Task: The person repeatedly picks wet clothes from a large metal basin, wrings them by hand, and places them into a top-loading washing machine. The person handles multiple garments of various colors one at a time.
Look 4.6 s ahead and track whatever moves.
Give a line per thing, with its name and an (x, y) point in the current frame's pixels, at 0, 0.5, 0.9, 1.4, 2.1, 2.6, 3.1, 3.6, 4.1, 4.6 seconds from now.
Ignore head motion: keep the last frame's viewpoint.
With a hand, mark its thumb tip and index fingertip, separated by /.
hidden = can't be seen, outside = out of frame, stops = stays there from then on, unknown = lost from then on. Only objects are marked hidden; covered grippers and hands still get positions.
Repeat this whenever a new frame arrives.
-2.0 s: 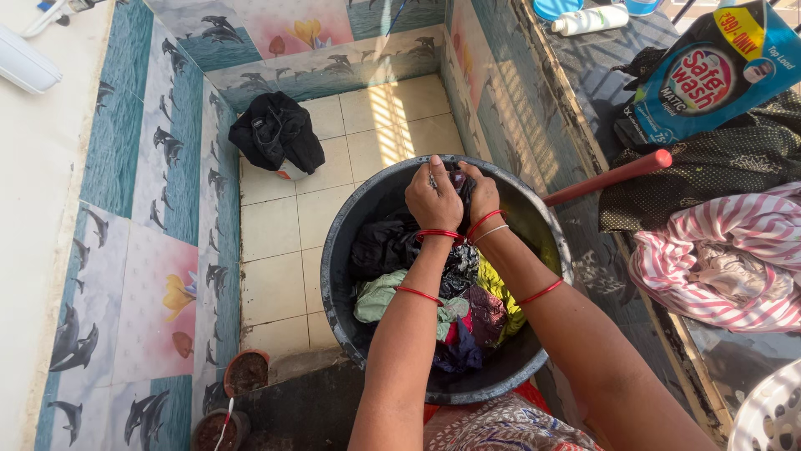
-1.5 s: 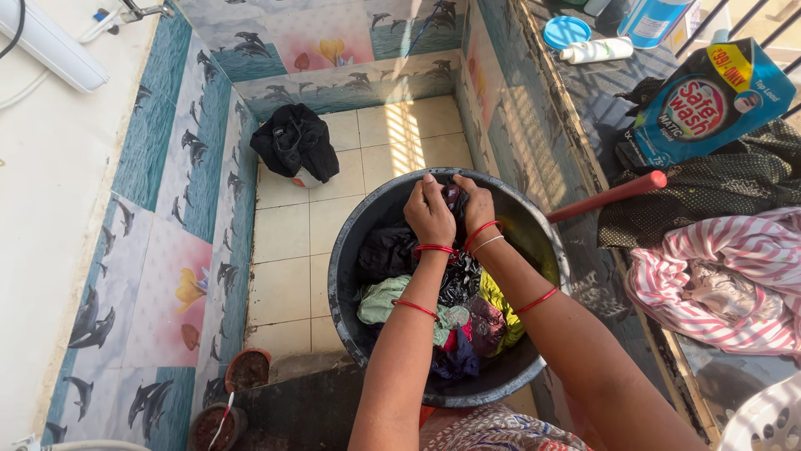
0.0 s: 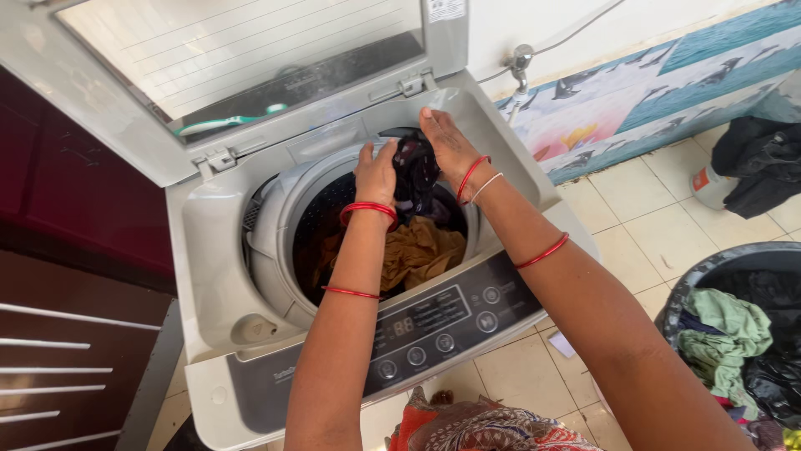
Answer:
small black and maroon garment: (414, 169) (447, 213) hidden hidden hidden hidden hidden hidden hidden hidden
large black garment: (773, 332) (773, 332) (773, 332) (773, 332) (773, 332) (779, 324) (784, 328) outside outside outside
left hand: (392, 140)/(369, 142) (427, 120)/(444, 130) (613, 112)/(626, 121) outside outside/(772, 322) (764, 329)/(757, 308) (769, 320)/(769, 293) outside outside outside
right hand: (428, 113)/(427, 117) (469, 112)/(452, 128) (726, 132)/(661, 140) outside outside (763, 360)/(797, 365) (778, 392)/(792, 391) outside outside outside

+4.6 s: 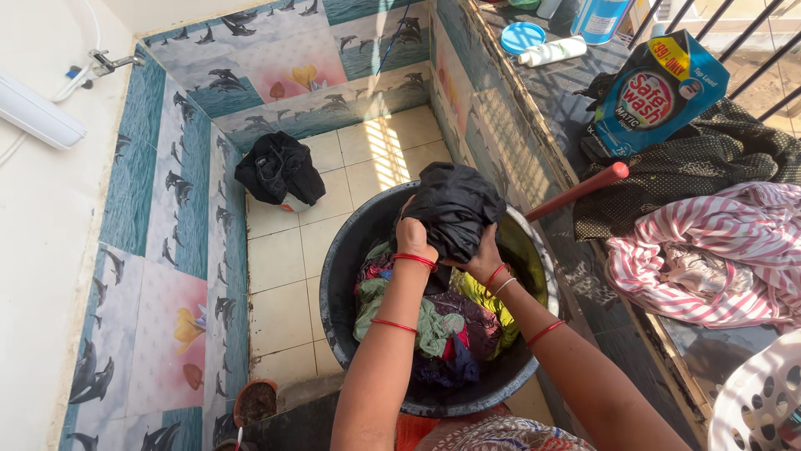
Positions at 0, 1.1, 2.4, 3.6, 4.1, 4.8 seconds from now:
large black garment: (453, 210) (428, 212) (433, 212) (431, 218) (423, 210) (441, 234)
left hand: (414, 208)/(415, 192) (403, 225)/(413, 213) (400, 227)/(408, 217) (397, 235)/(403, 220) (377, 271)/(391, 255) (389, 257)/(406, 237)
right hand: (444, 262)/(480, 211) (461, 215)/(436, 212) (479, 211)/(468, 203) (474, 205)/(465, 202) (467, 194)/(451, 194) (488, 218)/(473, 212)

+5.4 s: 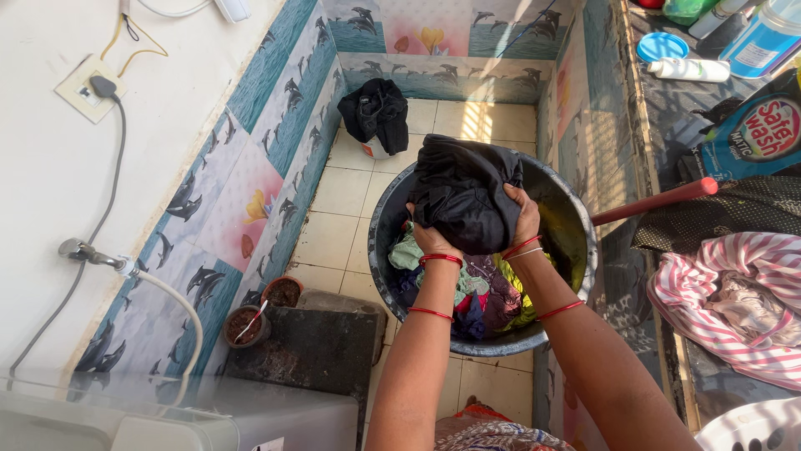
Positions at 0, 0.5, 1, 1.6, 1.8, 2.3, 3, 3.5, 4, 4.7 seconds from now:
large black garment: (466, 193) (371, 205) (132, 307) outside outside outside outside hidden hidden hidden
lime green garment: (516, 291) (516, 291) (516, 291) (516, 291) (516, 291) (516, 291) (516, 291) (516, 291) (516, 291) (516, 251)
left hand: (406, 203)/(434, 189) (291, 222)/(308, 212) (44, 370)/(77, 329) outside outside outside (181, 256)/(212, 236) (388, 203)/(402, 201) (441, 203)/(455, 205) (477, 246)/(479, 249)
right hand: (512, 187)/(501, 187) (417, 201)/(406, 199) (197, 272)/(188, 268) outside outside/(44, 447) outside/(43, 439) (272, 205)/(240, 236) (462, 181)/(425, 202) (508, 189)/(478, 207) (518, 267)/(529, 268)

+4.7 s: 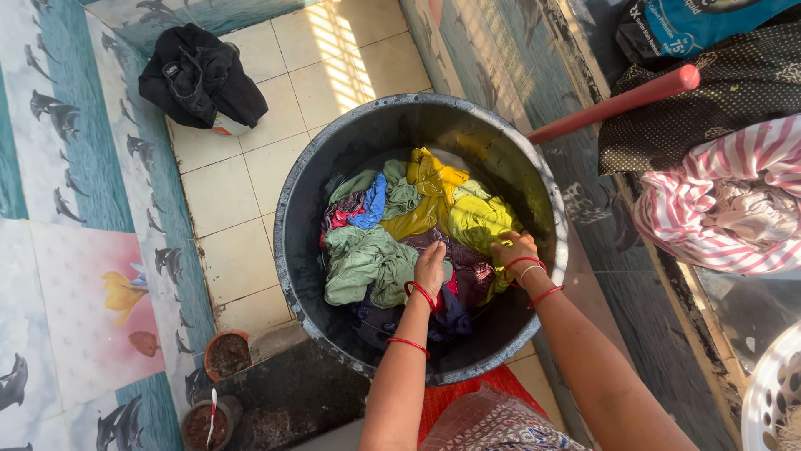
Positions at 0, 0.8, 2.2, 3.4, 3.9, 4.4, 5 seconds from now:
lime green garment: (482, 223) (482, 232) (461, 223) (470, 207) (438, 215) (436, 196) (449, 200)
left hand: (443, 244)/(443, 239) (469, 260)/(449, 247) (436, 185)/(451, 184) (391, 171)/(407, 180) (401, 156)/(419, 156) (356, 151)/(367, 147) (399, 200)/(422, 178)
right hand: (493, 244)/(503, 238) (500, 254)/(501, 251) (476, 221)/(484, 190) (493, 110)/(486, 113) (435, 254)/(466, 176) (463, 186)/(454, 166) (487, 172)/(461, 166)

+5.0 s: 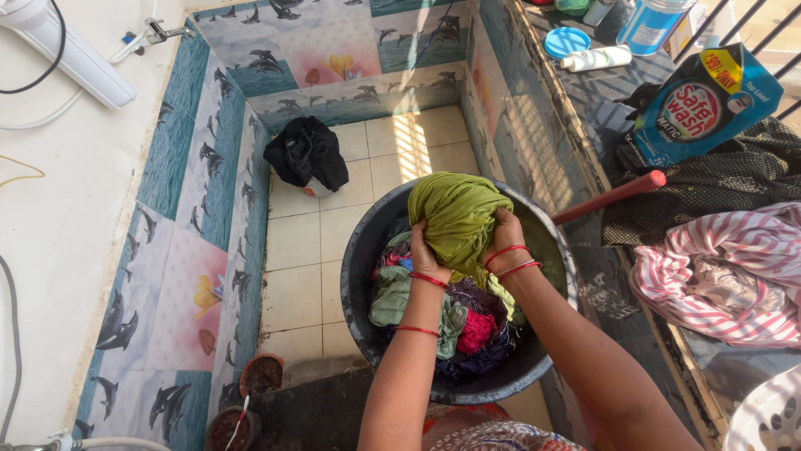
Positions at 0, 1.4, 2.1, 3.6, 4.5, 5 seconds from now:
lime green garment: (458, 218) (465, 223) (464, 214) (463, 252) (484, 252) (488, 243)
left hand: (422, 217)/(443, 206) (421, 202)/(443, 195) (424, 211)/(439, 206) (444, 211)/(454, 215) (463, 234)/(453, 225) (436, 221)/(448, 220)
right hand: (494, 208)/(474, 202) (503, 206)/(490, 201) (499, 192)/(486, 190) (467, 220)/(466, 212) (483, 205)/(480, 214) (517, 198)/(517, 199)

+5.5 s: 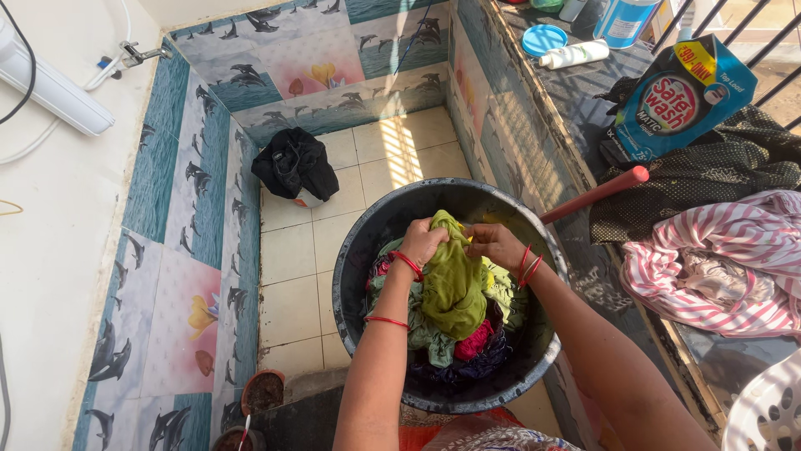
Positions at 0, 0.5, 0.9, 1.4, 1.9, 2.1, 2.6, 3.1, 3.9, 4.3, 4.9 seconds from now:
lime green garment: (453, 276) (441, 269) (431, 264) (455, 257) (444, 262) (424, 268) (427, 251) (440, 264) (456, 243) (435, 274) (430, 269)
left hand: (445, 228)/(448, 227) (412, 221)/(428, 222) (390, 240)/(376, 205) (446, 249)/(443, 247) (380, 224)/(391, 229) (364, 224)/(375, 231) (380, 195)/(390, 200) (445, 266)/(432, 264) (423, 244)/(421, 249) (415, 199)/(423, 198) (393, 198)/(402, 194)
right hand: (467, 250)/(460, 237) (458, 254)/(459, 242) (473, 231)/(464, 231) (459, 211)/(454, 210) (491, 247)/(490, 228) (506, 265)/(512, 241) (445, 264)/(449, 257) (448, 208)/(452, 217) (472, 162)/(476, 170) (444, 256)/(442, 248) (433, 244)/(437, 243)

